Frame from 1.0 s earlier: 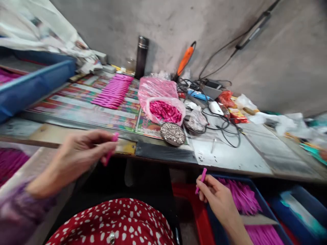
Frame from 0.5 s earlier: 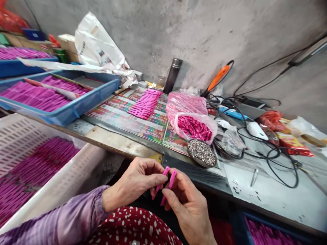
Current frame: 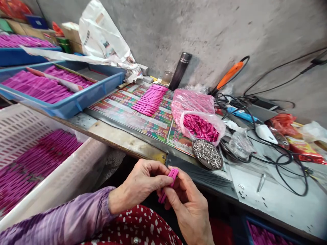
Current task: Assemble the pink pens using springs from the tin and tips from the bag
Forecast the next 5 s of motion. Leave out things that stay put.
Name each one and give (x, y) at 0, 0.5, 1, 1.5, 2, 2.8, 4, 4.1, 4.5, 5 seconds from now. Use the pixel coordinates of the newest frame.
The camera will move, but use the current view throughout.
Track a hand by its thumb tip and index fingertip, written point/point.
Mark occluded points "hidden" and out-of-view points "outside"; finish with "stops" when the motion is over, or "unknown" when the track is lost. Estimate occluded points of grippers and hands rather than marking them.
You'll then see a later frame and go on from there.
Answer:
pink plastic stick: (167, 185) (165, 184) (165, 181) (182, 142) (187, 131) (182, 163) (164, 153) (165, 153) (164, 153) (166, 165)
pink plastic stick: (170, 186) (168, 186) (168, 183) (186, 144) (189, 133) (185, 165) (165, 154) (166, 154) (165, 154) (167, 167)
left hand: (176, 180)/(172, 183) (174, 180)/(171, 183) (176, 175)/(171, 179) (201, 136)/(189, 140) (200, 128)/(192, 131) (190, 170)/(188, 169) (168, 153)/(169, 156) (167, 153)/(169, 156) (166, 154)/(169, 157) (168, 166)/(171, 168)
right hand: (166, 185)/(165, 172) (165, 185)/(164, 170) (164, 181)/(164, 164) (179, 142)/(179, 135) (182, 132)/(183, 125) (187, 161)/(183, 163) (205, 130)/(202, 130) (205, 130)/(202, 131) (208, 131)/(204, 131) (195, 164)/(198, 158)

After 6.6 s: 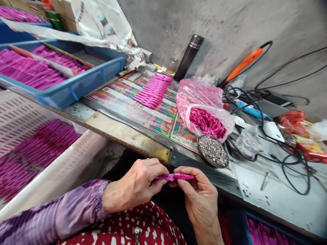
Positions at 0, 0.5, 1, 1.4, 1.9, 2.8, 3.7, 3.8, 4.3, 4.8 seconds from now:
pink plastic stick: (162, 177) (160, 179) (156, 181) (152, 187) hidden hidden hidden hidden hidden hidden
pink plastic stick: (163, 179) (161, 181) (157, 183) (153, 189) hidden hidden hidden hidden hidden hidden
shiny pink pen tip: (183, 176) (180, 178) (169, 182) (165, 187) (162, 192) (164, 188) (170, 174) (169, 172) (171, 171) (169, 178)
left hand: (163, 177)/(168, 180) (160, 181)/(165, 182) (159, 182)/(162, 183) (155, 188)/(158, 189) (154, 191)/(156, 193) (157, 189)/(158, 189) (161, 170)/(165, 173) (160, 169)/(165, 173) (161, 171)/(165, 174) (163, 178)/(163, 182)
right hand: (178, 177)/(181, 172) (175, 180)/(178, 175) (165, 183)/(166, 178) (162, 189)/(160, 184) (158, 193)/(156, 190) (159, 191)/(158, 186) (213, 162)/(210, 157) (210, 161)/(208, 156) (212, 161)/(207, 160) (177, 176)/(175, 180)

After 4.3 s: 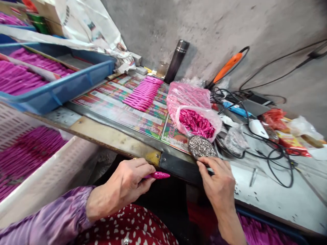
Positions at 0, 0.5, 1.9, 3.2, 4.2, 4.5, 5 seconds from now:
shiny pink pen tip: (161, 175) (158, 182) (158, 180) (157, 179) (155, 182) stops
left hand: (150, 176)/(154, 178) (152, 182)/(153, 187) (147, 178)/(152, 180) (148, 177)/(152, 179) (149, 183)/(151, 185) (149, 183)/(146, 188) (147, 182)/(146, 188)
right hand: (201, 161)/(197, 161) (166, 179)/(163, 184) (193, 171)/(191, 168) (199, 159)/(194, 159) (163, 182)/(158, 186) (161, 184)/(154, 186) (157, 184)/(150, 183)

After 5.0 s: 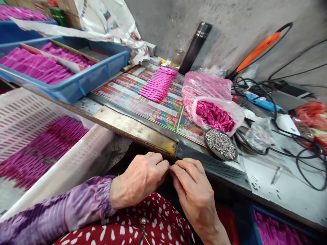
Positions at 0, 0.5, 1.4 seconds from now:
right hand: (175, 171)/(168, 169) (174, 168)/(169, 167) (171, 163)/(173, 160)

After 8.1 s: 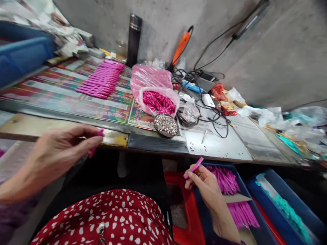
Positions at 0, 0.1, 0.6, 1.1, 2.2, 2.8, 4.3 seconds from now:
pink plastic stick: hidden (106, 148) (114, 159) (116, 162) (118, 143) (117, 101) (136, 127)
pink plastic stick: (194, 167) (184, 166) (146, 155) (130, 160) (127, 143) (127, 105) (142, 129)
right hand: (186, 171)/(188, 172) (175, 167)/(176, 170) (140, 156)/(137, 164) (122, 165)/(125, 146) (118, 145)/(121, 128) (115, 105)/(119, 90) (136, 135)/(137, 119)

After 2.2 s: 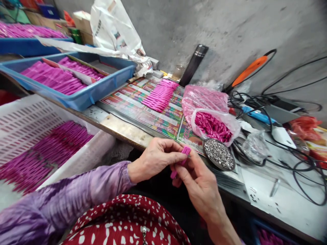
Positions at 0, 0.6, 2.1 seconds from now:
pink plastic stick: (179, 162) (193, 125) (194, 150)
pink plastic stick: (182, 163) (195, 128) (196, 152)
left hand: (192, 157)/(185, 160) (214, 118)/(200, 122) (204, 154)/(200, 153)
right hand: (176, 163)/(176, 145) (187, 127)/(188, 112) (187, 155)/(193, 140)

